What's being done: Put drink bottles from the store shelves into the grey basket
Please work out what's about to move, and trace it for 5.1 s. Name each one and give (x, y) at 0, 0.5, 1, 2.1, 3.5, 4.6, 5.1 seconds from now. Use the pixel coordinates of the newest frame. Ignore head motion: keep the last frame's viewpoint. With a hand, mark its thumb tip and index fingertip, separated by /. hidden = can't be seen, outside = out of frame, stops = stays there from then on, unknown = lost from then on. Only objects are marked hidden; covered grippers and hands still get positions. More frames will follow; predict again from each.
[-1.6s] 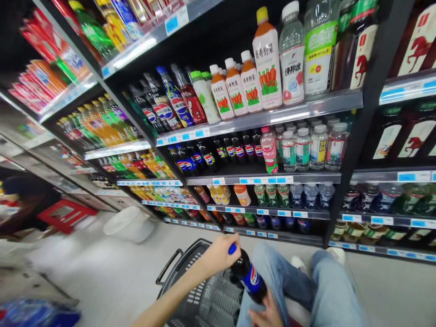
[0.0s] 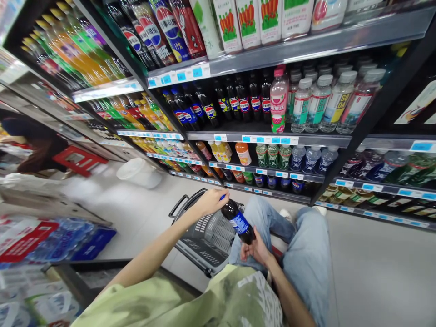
blue-label Pepsi bottle: (238, 221) (236, 221) (237, 225) (237, 225) (219, 226) (234, 250) (233, 248)
left hand: (228, 195)/(223, 202) (221, 197)/(218, 205) (223, 197)/(217, 208) (225, 201)/(222, 207) (216, 224)/(213, 225) (232, 256)/(232, 252) (231, 253)/(230, 251)
right hand: (255, 226)/(241, 247) (250, 229)/(242, 229) (252, 225)/(241, 241) (252, 226)/(245, 247) (244, 236)/(243, 238) (247, 237)/(248, 240) (247, 236)/(248, 240)

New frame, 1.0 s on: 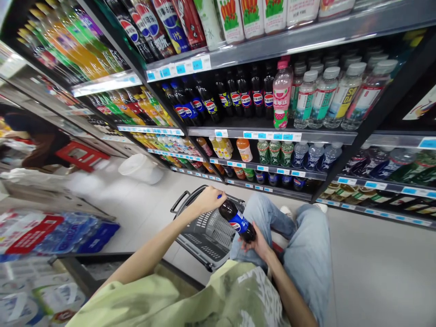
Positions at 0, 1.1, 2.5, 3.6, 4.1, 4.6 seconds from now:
blue-label Pepsi bottle: (238, 222) (238, 222) (220, 224) (238, 251) (237, 248) (233, 247)
left hand: (224, 193)/(217, 204) (226, 198)/(223, 203) (217, 220)/(214, 221) (232, 251)/(233, 248) (231, 248)/(231, 246) (229, 237)/(226, 236)
right hand: (253, 222)/(241, 237) (253, 222)/(245, 243) (244, 232)/(244, 234) stops

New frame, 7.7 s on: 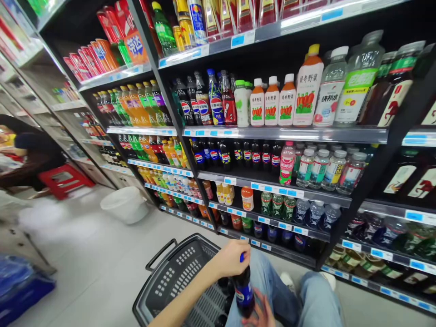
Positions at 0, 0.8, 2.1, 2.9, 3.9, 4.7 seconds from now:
blue-label Pepsi bottle: (243, 290) (243, 289) (247, 280) (245, 281) (245, 286) (235, 290)
left hand: (244, 258)/(242, 260) (241, 249)/(240, 256) (234, 247)/(235, 250) (233, 244)/(234, 248) (232, 248)/(232, 256) (221, 253)/(223, 260)

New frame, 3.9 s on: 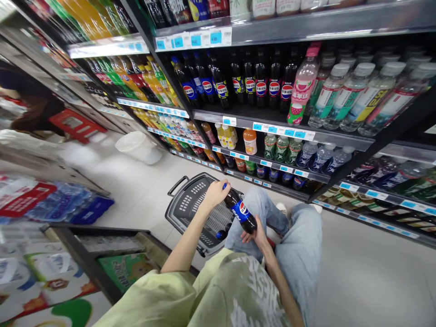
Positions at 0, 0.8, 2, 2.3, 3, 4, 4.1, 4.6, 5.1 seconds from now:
blue-label Pepsi bottle: (240, 210) (231, 212) (225, 221) (226, 221) (228, 220) (211, 216) (211, 220) (218, 231) (219, 231)
left hand: (228, 184)/(228, 190) (219, 187)/(220, 192) (209, 200)/(211, 205) (210, 199)/(210, 205) (217, 196)/(216, 201) (207, 208)/(204, 210) (211, 212)/(206, 213) (218, 228)/(215, 226) (218, 231)/(217, 229)
right hand: (256, 214)/(243, 235) (245, 222)/(244, 224) (240, 241)/(245, 237) (236, 240)/(243, 230) (232, 241)/(240, 226) (241, 231)/(239, 230) stops

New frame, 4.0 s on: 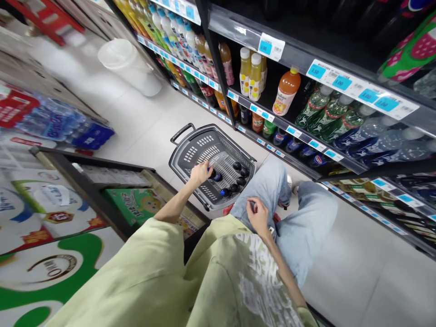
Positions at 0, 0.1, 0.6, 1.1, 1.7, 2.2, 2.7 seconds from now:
blue-label Pepsi bottle: (215, 174) (214, 178) (219, 188) stops
left hand: (212, 166)/(208, 167) (215, 170)/(210, 170) (220, 185)/(217, 183) stops

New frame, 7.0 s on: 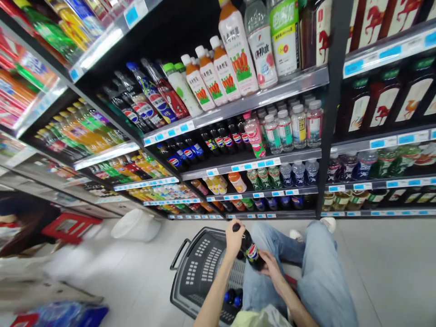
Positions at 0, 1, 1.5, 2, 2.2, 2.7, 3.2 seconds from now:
black and lime Pepsi bottle: (250, 250) (254, 250) (251, 248) (240, 248) (236, 252) (225, 254) (239, 250)
left hand: (243, 226)/(241, 229) (244, 226)/(245, 230) (238, 225)/(238, 227) (220, 234)/(219, 240) (215, 241)/(214, 248) (221, 248)/(219, 251) (237, 247)/(234, 248)
right hand: (258, 253)/(258, 252) (268, 248)/(263, 265) (266, 249)/(261, 265) (256, 266)/(262, 248) (260, 264)/(263, 252) (264, 258)/(267, 259) (265, 257)/(268, 261)

